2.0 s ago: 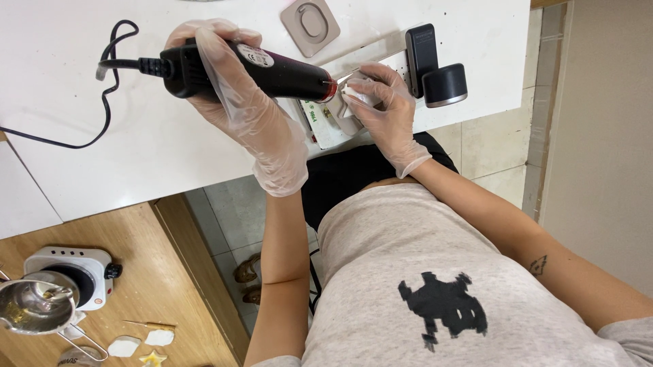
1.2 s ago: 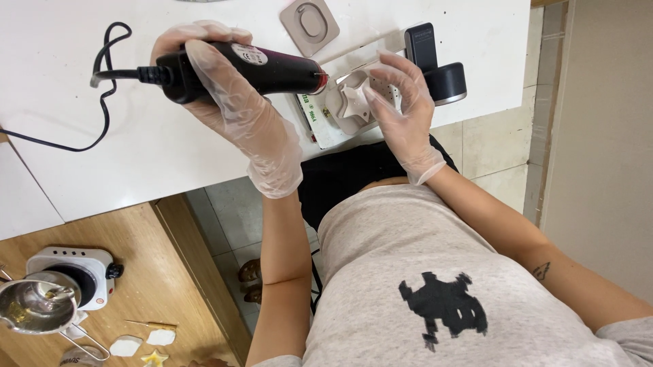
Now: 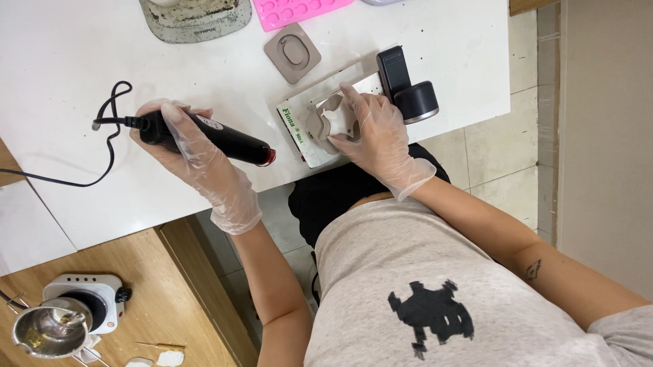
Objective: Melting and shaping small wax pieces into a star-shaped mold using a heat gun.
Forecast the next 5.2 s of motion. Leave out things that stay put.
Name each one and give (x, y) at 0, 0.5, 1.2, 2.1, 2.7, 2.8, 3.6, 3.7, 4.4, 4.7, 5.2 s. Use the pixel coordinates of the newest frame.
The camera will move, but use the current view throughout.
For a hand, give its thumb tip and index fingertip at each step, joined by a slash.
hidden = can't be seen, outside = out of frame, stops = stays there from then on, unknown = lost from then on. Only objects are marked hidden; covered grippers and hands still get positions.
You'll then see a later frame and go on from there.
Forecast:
black heat gun: (207, 138) (209, 141) (214, 138) (210, 136) (229, 124) (232, 122) (220, 115) (219, 114) (238, 95) (239, 93) (239, 87)
small white wax piece: hidden hidden hidden hidden hidden hidden outside (455, 5) (383, 136) (365, 149) (349, 145)
left hand: (170, 108)/(165, 108) (170, 113)/(166, 112) (173, 111)/(170, 110) (161, 106)/(161, 111) (172, 96)/(187, 112) (173, 95)/(189, 112) (145, 108)/(166, 96) (154, 99)/(174, 90) (203, 67)/(213, 59) (212, 61)/(216, 52) (218, 61)/(214, 49)
right hand: (333, 139)/(345, 81) (345, 142)/(329, 99) (338, 146)/(320, 100) outside outside outside outside (453, 18)/(459, 9) (384, 147)/(385, 130) (367, 159)/(368, 141) (351, 155)/(352, 137)

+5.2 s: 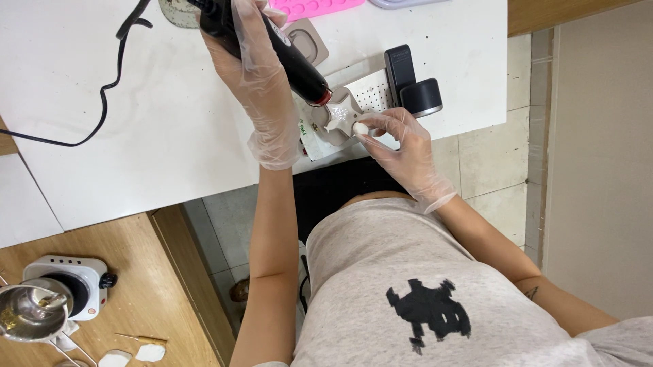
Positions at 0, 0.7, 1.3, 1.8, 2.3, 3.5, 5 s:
black heat gun: (265, 48) (262, 51) (261, 51) (263, 50) (265, 50) (235, 65) (236, 72)
small white wax piece: (360, 128) (341, 104) (339, 105) (339, 105) (340, 104) (345, 108) (345, 108)
left hand: (250, 16)/(245, 8) (246, 18)/(239, 3) (247, 14)/(243, 11) (251, 17)/(241, 10) (252, 13)/(245, 9) (208, 22)/(205, 23) (206, 32)/(205, 32)
right hand: (362, 138)/(364, 119) (342, 114)/(345, 95) (337, 115)/(342, 99) (338, 114)/(342, 99) (336, 113)/(342, 99) (348, 132)/(362, 75) (363, 120)/(351, 77)

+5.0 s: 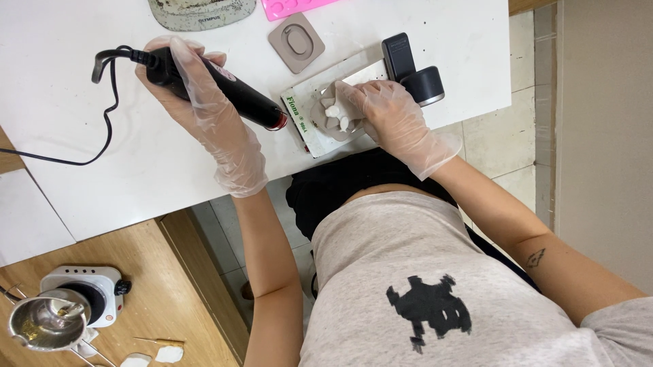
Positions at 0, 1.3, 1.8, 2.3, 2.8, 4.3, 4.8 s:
black heat gun: (216, 89) (213, 93) (213, 93) (216, 90) (210, 104) (219, 88) (215, 100)
gray star-shaped mold: (338, 111) (337, 110) (336, 110) (338, 108) (325, 101) stops
left hand: (180, 53)/(182, 51) (178, 57)/(177, 55) (178, 58)/(175, 53) (178, 54)/(173, 51) (155, 65)/(155, 74) (157, 46)/(159, 75) (149, 62)/(157, 90)
right hand: (356, 121)/(340, 79) (355, 101)/(346, 90) (353, 99)/(338, 91) (349, 99)/(338, 90) outside outside outside

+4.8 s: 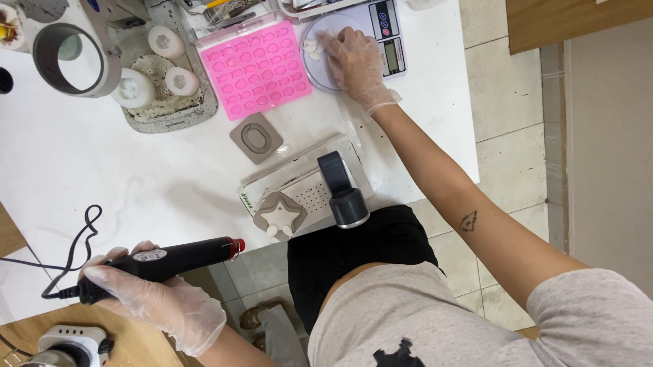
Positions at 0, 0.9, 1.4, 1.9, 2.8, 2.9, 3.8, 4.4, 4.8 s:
black heat gun: (160, 265) (159, 274) (155, 267) (157, 250) (148, 249) (147, 247) (153, 237) (142, 246) (145, 239)
small white wax piece: hidden hidden hidden hidden (395, 120) (375, 153) (289, 222) (271, 206) (272, 205)
left hand: (89, 272)/(108, 265) (88, 283)/(115, 274) (84, 286)/(100, 264) (92, 264)/(120, 235) (85, 254)/(107, 223) (86, 251)/(105, 220) (107, 231)/(117, 206) (100, 238)/(112, 220) (109, 233)/(119, 216)
right hand: (331, 59)/(321, 36) (328, 60)/(328, 44) (335, 52)/(336, 38) (338, 46)/(342, 38) (393, 128)/(398, 128) (376, 159)/(379, 159) (291, 231)/(288, 222) (273, 216)/(273, 204) (273, 216)/(275, 205)

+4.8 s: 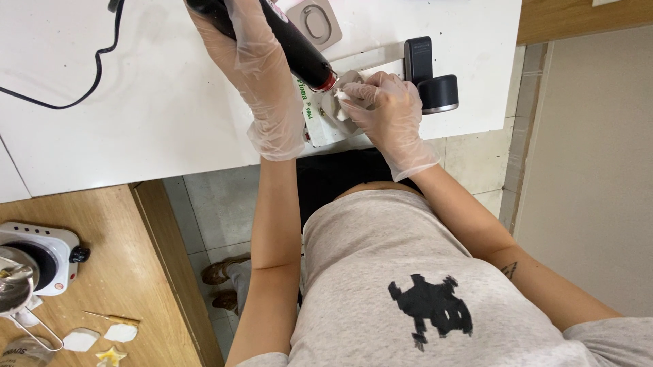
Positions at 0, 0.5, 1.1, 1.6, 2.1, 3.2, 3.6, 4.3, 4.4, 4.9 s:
black heat gun: (265, 33) (265, 32) (260, 30) (250, 36) (247, 37) (245, 41) stops
left hand: outside outside outside outside outside outside outside (222, 3)/outside (222, 1)/outside outside
right hand: (342, 102)/(349, 89) (343, 104)/(350, 90) (353, 101)/(362, 82) (353, 135)/(381, 72) (334, 121)/(373, 58) (337, 122)/(372, 76) (336, 121)/(373, 65) (342, 117)/(370, 58) (344, 117)/(368, 57) (355, 123)/(349, 68)

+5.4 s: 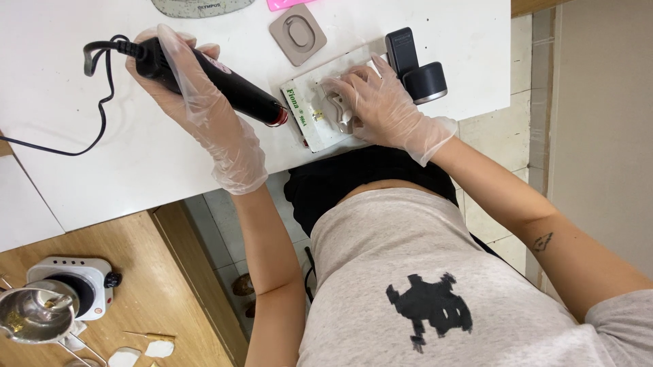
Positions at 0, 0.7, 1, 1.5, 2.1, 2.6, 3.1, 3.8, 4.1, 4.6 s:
black heat gun: (212, 85) (214, 84) (213, 84) (215, 83) (217, 75) (230, 69) (240, 51) (237, 42) (235, 52) (239, 57)
gray star-shaped mold: (343, 105) (347, 98) (347, 97) (348, 95) (343, 98) (338, 90) stops
left hand: (172, 45)/(166, 39) (175, 41)/(163, 35) (176, 43)/(164, 35) (177, 40)/(166, 33) (170, 34)/(155, 25) (178, 18)/(165, 22) outside/(177, 21) (175, 15)/(191, 27) (166, 17)/(183, 31) (168, 17)/(181, 30)
right hand: (353, 125)/(326, 77) (357, 116)/(352, 53) (355, 116)/(349, 51) (358, 114)/(349, 51) (359, 103)/(340, 52) (383, 66)/(376, 2) outside outside outside outside

